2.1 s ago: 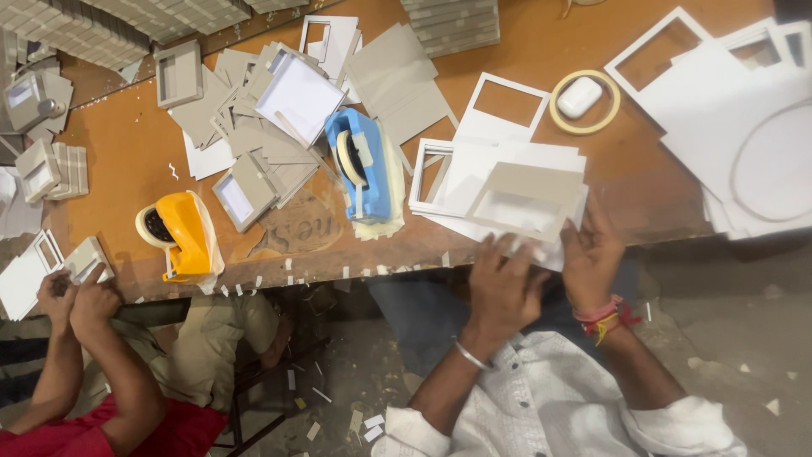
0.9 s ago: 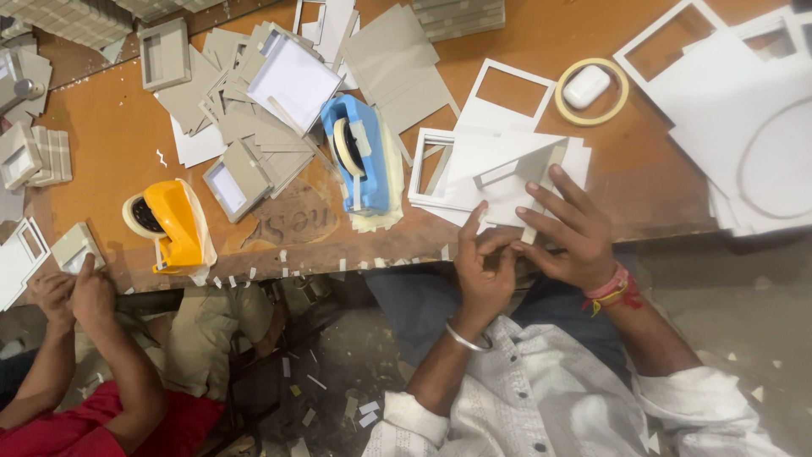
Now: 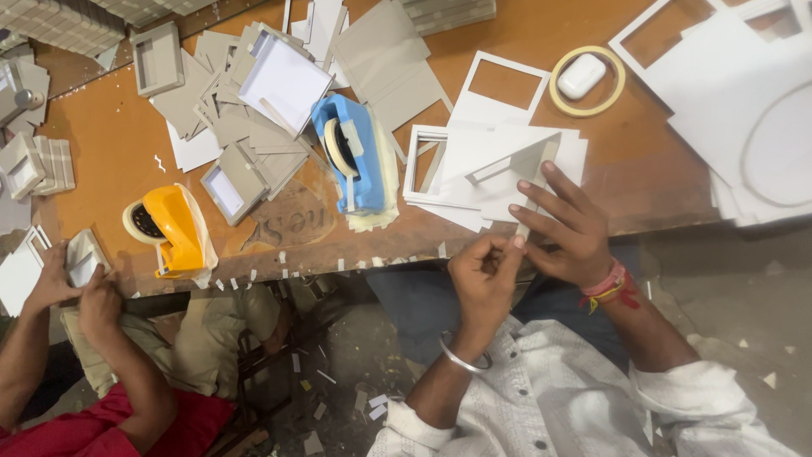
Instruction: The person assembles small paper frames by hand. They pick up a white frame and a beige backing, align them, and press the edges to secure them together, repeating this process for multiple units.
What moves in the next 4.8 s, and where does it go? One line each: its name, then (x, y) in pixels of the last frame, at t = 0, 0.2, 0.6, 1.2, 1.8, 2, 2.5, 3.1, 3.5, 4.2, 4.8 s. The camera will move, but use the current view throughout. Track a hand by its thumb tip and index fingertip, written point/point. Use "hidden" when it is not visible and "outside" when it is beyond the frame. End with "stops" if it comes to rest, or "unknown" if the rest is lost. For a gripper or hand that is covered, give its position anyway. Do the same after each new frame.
beige cardboard window box: (518, 184) (518, 182) (522, 181) (538, 185) (514, 184) (528, 190) (536, 191) stops
small strip of masking tape: hidden hidden hidden hidden hidden hidden hidden hidden hidden (355, 216) (360, 240)
left hand: (519, 240)/(519, 252) (520, 237)/(512, 255) (515, 239)/(491, 214) (481, 239)/(477, 235) (499, 231)/(475, 201) (517, 248)/(494, 219) (511, 239)/(508, 212) (507, 243)/(511, 215) (446, 244)/(436, 232) (354, 223)/(359, 233) (357, 237)/(361, 249)
right hand: (518, 232)/(513, 208) (526, 238)/(517, 210) (518, 235)/(523, 200) (540, 239)/(553, 211) (519, 243)/(520, 238) (521, 245)/(520, 235) (527, 244)/(525, 217) (521, 245)/(518, 223) stops

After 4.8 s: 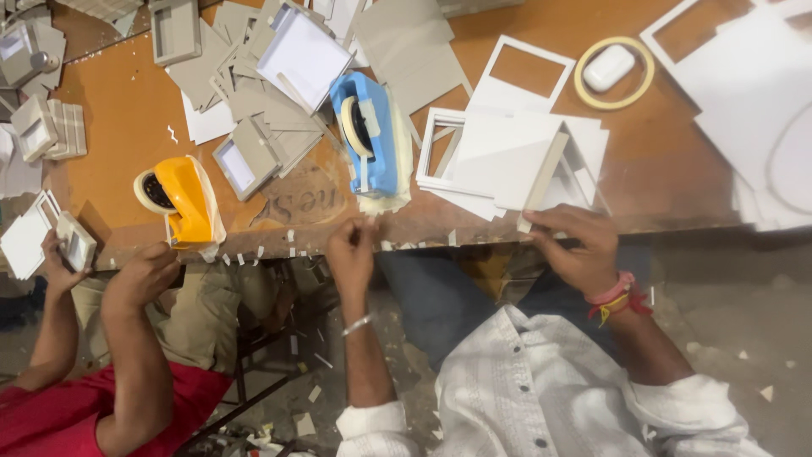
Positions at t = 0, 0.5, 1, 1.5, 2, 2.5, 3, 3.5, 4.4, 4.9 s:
beige cardboard window box: (552, 175) (558, 182) (553, 170) (549, 166) (551, 166) (545, 167) (508, 192) (537, 198) (531, 190) (530, 187)
small strip of masking tape: (368, 221) (312, 166) (416, 215) (459, 196) (467, 187) (455, 199) (421, 188) (455, 186) (456, 196) (454, 194)
left hand: (365, 217)/(368, 230) (365, 181)/(331, 169) (458, 234)/(426, 221) (521, 222)/(471, 190) (525, 218)/(481, 183) (504, 222)/(466, 190) (472, 209)/(431, 184) (503, 211)/(460, 184) (495, 228)/(460, 191) (493, 227)/(461, 190)
right hand: (528, 231)/(529, 210) (529, 234)/(527, 216) (527, 226)/(525, 203) (527, 224)/(524, 200) (529, 228)/(527, 199) (519, 228)/(519, 204) (539, 238)/(554, 222) (532, 238)/(537, 232) (535, 233)/(529, 223) (528, 232)/(525, 223)

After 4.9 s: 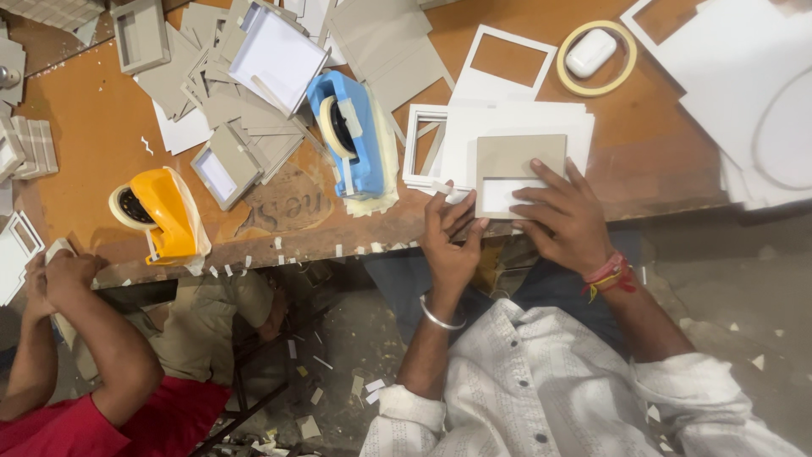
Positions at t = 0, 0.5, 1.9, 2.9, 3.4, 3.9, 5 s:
beige cardboard window box: (520, 176) (521, 177) (502, 215) (516, 176) (513, 173) (511, 174) (506, 179)
small strip of masking tape: (444, 188) (473, 219) hidden hidden hidden hidden hidden
left hand: (485, 218)/(451, 183) (471, 222)/(476, 228) (467, 217)/(462, 221) (511, 230)/(502, 211) (486, 217)/(484, 208) (477, 221)/(485, 206) (344, 185)/(345, 178)
right hand: (521, 222)/(517, 213) (520, 221)/(517, 214) (525, 253)/(525, 235) (539, 235)/(524, 163) (545, 221)/(526, 156) (527, 223)/(522, 164) (521, 225)/(519, 172)

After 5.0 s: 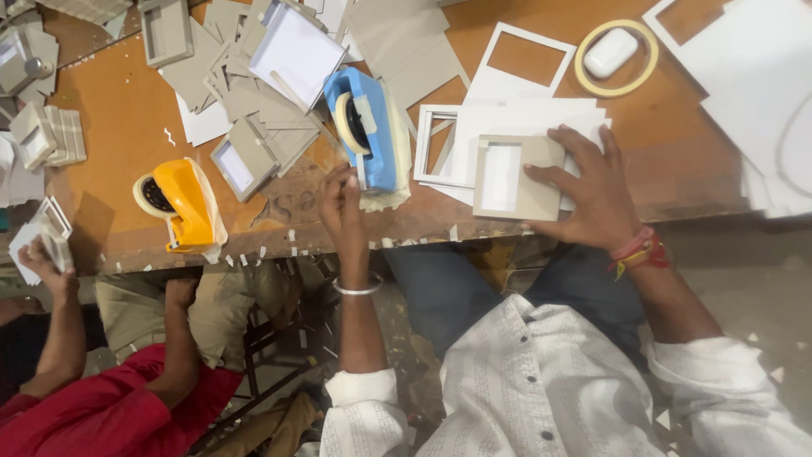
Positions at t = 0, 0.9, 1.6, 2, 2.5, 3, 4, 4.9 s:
beige cardboard window box: (518, 178) (521, 183) (518, 192) (514, 191) (524, 239) (512, 242) (524, 175) (522, 203)
small strip of masking tape: (359, 175) (324, 197) (482, 226) (477, 231) (482, 290) (436, 185) (436, 200) (503, 248)
left hand: (356, 179)/(358, 172) (366, 196)/(330, 189) (520, 237)/(490, 226) (516, 232)/(487, 227) (546, 282)/(477, 265) (461, 216)/(420, 186) (485, 227)/(435, 202) (504, 251)/(509, 261)
right hand: (531, 225)/(532, 172) (535, 230)/(536, 177) (529, 240)/(529, 186) (534, 239)/(530, 184) (560, 296)/(537, 222) (546, 277)/(529, 223) (524, 227)/(519, 162) (526, 248)/(510, 199)

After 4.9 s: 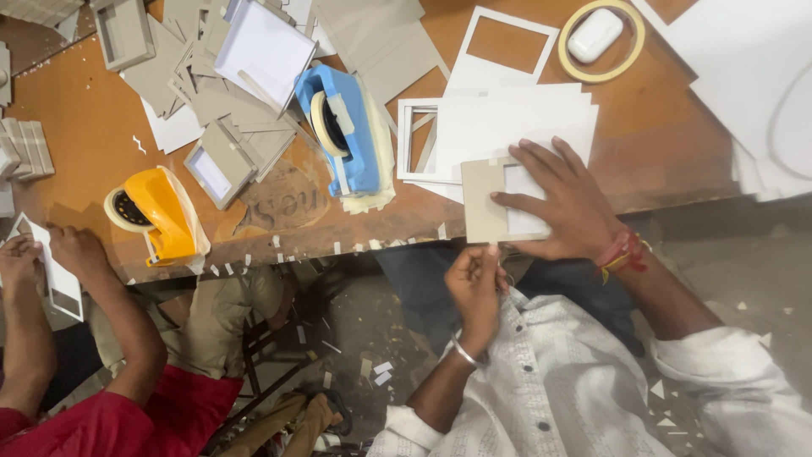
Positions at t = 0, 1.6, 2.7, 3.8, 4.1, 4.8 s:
beige cardboard window box: (507, 199) (534, 184) outside outside outside hidden
left hand: (493, 248)/(499, 257) (460, 232)/(454, 224) (412, 190)/(407, 187) (410, 191)/(407, 187) (408, 193)/(406, 189) (422, 214)/(421, 211)
right hand: (514, 245)/(494, 197) (573, 221)/(563, 204) outside outside unknown

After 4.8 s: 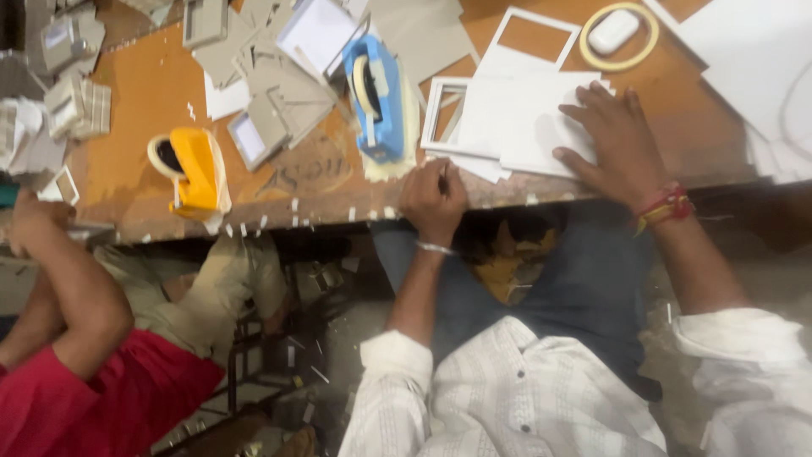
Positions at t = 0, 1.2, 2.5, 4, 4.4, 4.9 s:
white and beige cardboard window box blank: (514, 124) (514, 124) (555, 127) (527, 104) stops
small strip of masking tape: hidden hidden hidden hidden (375, 106) (345, 146)
left hand: (447, 165)/(447, 161) (456, 166)/(455, 165) (583, 185)/(557, 132) (519, 154)/(519, 141) (364, 115)/(353, 107) (360, 143)/(352, 143)
right hand: (560, 152)/(566, 107) (555, 162)/(561, 123) (583, 143)/(599, 130) (527, 155)/(535, 120) (533, 146)/(542, 115) (533, 149)/(541, 117)

